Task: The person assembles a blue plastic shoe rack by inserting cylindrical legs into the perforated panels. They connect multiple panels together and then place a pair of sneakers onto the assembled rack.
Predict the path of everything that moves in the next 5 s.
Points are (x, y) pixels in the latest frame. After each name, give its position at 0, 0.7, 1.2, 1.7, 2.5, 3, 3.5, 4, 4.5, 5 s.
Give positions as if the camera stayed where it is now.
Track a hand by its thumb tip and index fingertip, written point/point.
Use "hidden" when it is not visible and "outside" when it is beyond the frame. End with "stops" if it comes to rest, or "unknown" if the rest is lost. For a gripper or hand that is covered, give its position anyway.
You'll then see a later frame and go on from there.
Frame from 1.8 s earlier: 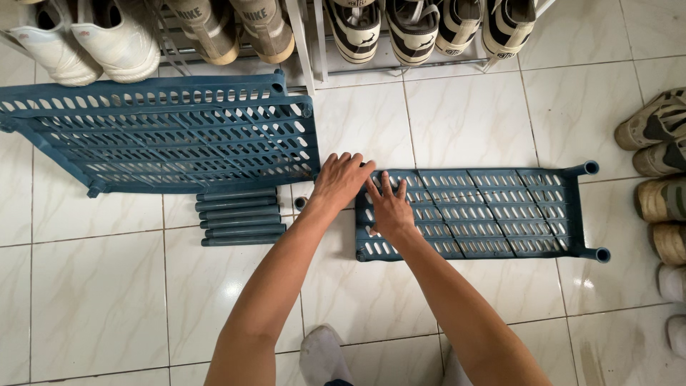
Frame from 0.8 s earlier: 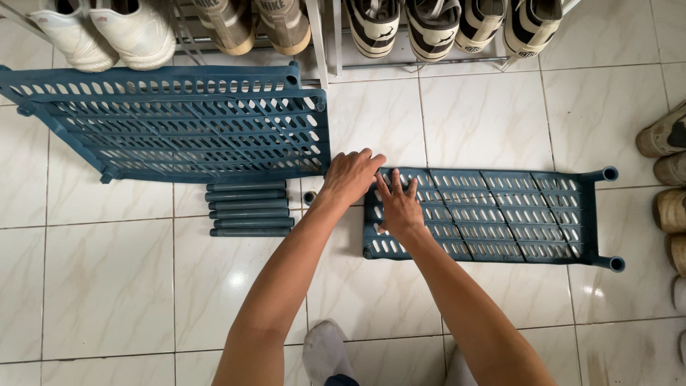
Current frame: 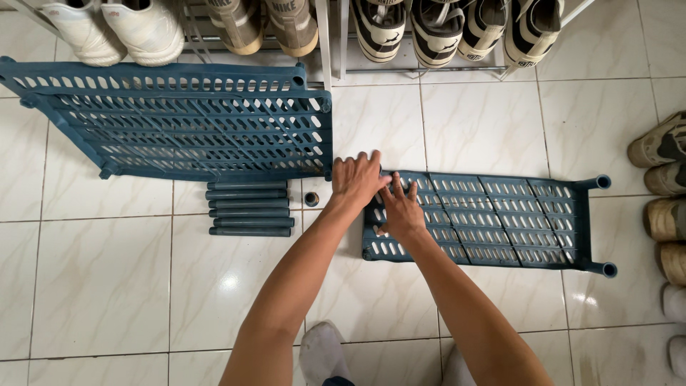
blue perforated shelf panel: (476, 220) (476, 220) (476, 220) (476, 220) (470, 222) (474, 222) (476, 212) (450, 205) (447, 206) (455, 207)
short blue plastic leg: hidden (346, 159) (290, 177) hidden hidden (306, 196) stops
left hand: (390, 178)/(371, 168) (349, 166)/(342, 147) (298, 183)/(289, 171) (292, 201)/(290, 188) (326, 193)/(328, 174) (386, 211)/(394, 199) (430, 264)/(437, 224) (406, 238)/(401, 215) (402, 227)/(397, 209) (481, 244)/(486, 215)
right hand: (379, 237)/(379, 178) (378, 233)/(373, 182) (319, 219)/(312, 188) (306, 209)/(303, 192) (392, 202)/(388, 182) (493, 241)/(493, 190) (491, 271)/(479, 218) (468, 263)/(455, 214) (473, 260)/(471, 214) (573, 253)/(593, 238)

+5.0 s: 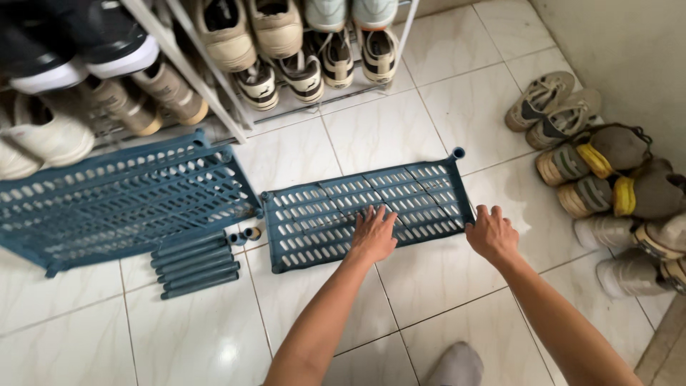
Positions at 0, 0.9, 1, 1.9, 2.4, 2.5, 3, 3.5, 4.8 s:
left hand: (394, 241)/(392, 214) (406, 247)/(402, 220) stops
right hand: (467, 226)/(478, 209) (463, 216)/(469, 220) (464, 217)/(470, 219) (459, 219)/(474, 226) (455, 226)/(466, 222) (454, 227)/(463, 219) (458, 221)/(473, 237) (461, 234)/(471, 221) (458, 229)/(474, 226)

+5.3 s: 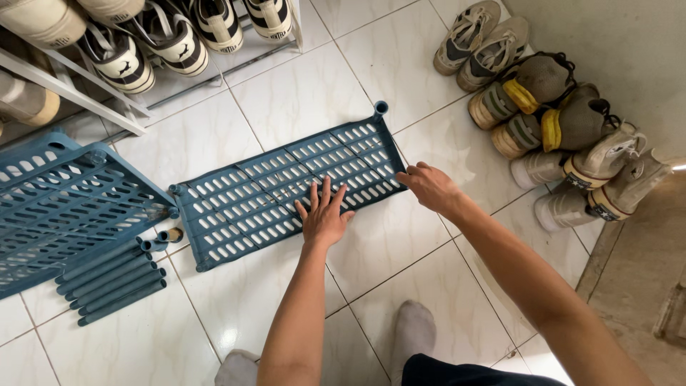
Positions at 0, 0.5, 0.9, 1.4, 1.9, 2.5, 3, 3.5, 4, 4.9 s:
right hand: (416, 186)/(400, 176) (406, 187)/(410, 176) (410, 190)/(403, 172) (410, 186)/(408, 176) (401, 182)/(414, 172) (404, 184)/(411, 175) (398, 186)/(416, 176) (403, 185)/(413, 177) (397, 190)/(414, 179) (403, 189)/(407, 175)

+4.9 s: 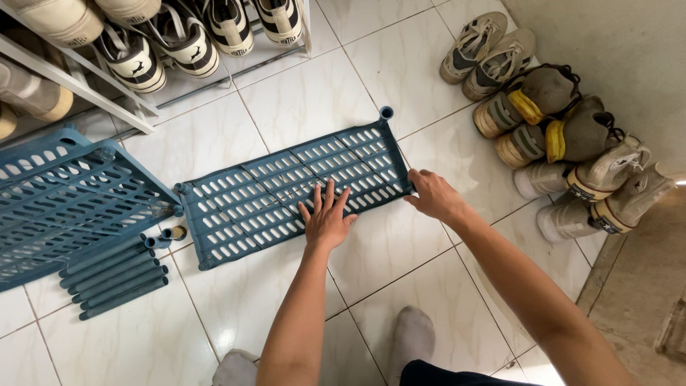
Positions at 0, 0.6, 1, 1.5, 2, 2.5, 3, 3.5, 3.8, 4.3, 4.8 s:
blue perforated shelf panel: (295, 194) (295, 194) (295, 194) (295, 194) (295, 194) (295, 194) (295, 194) (297, 194) (299, 193) (297, 192) (315, 219)
short blue plastic leg: hidden hidden hidden (403, 182) (330, 179) (212, 211) (176, 261) (169, 258) stops
right hand: (409, 195)/(413, 181) (419, 192)/(403, 184) (421, 189)/(413, 191) (396, 188)/(398, 171) (328, 196)/(332, 168) (234, 219)/(228, 193) (201, 279)/(189, 251) (208, 271)/(197, 256) (223, 262)/(214, 248) (310, 205)/(299, 176) (337, 222)/(323, 202)

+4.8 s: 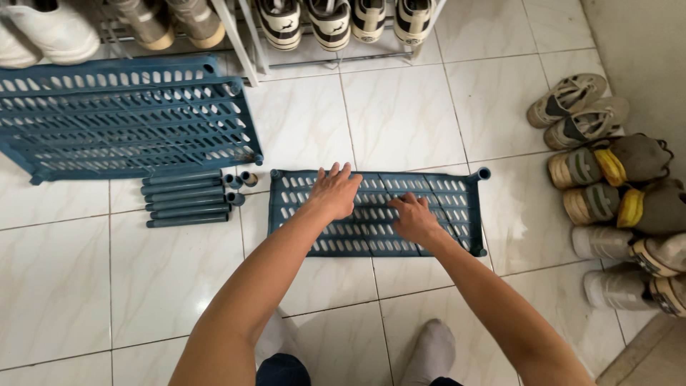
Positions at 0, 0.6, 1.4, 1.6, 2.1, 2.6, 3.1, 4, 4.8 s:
left hand: (346, 203)/(356, 182) (384, 220)/(401, 191) (401, 246)/(402, 193) stops
right hand: (396, 223)/(388, 200) (460, 207)/(462, 182) (465, 182)/(483, 184) (467, 180)/(483, 183) (468, 183)/(476, 183) (471, 174)/(489, 186) (479, 177)/(487, 183) (472, 178)/(481, 179) (472, 175)/(485, 183)

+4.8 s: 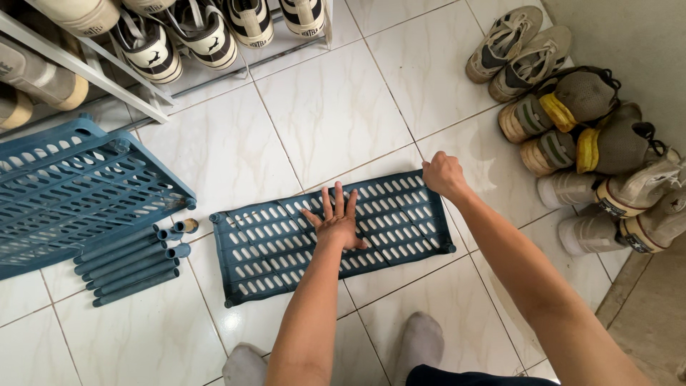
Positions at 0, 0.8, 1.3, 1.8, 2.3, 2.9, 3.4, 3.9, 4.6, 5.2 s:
right hand: (420, 159)/(436, 163) (419, 164)/(438, 175) (423, 177)/(429, 164) (417, 162)/(439, 166) (432, 175)/(417, 160) (420, 171)/(431, 166) (433, 172)/(423, 167) (423, 169)/(432, 164) (421, 171)/(434, 166) (430, 169)/(421, 166)

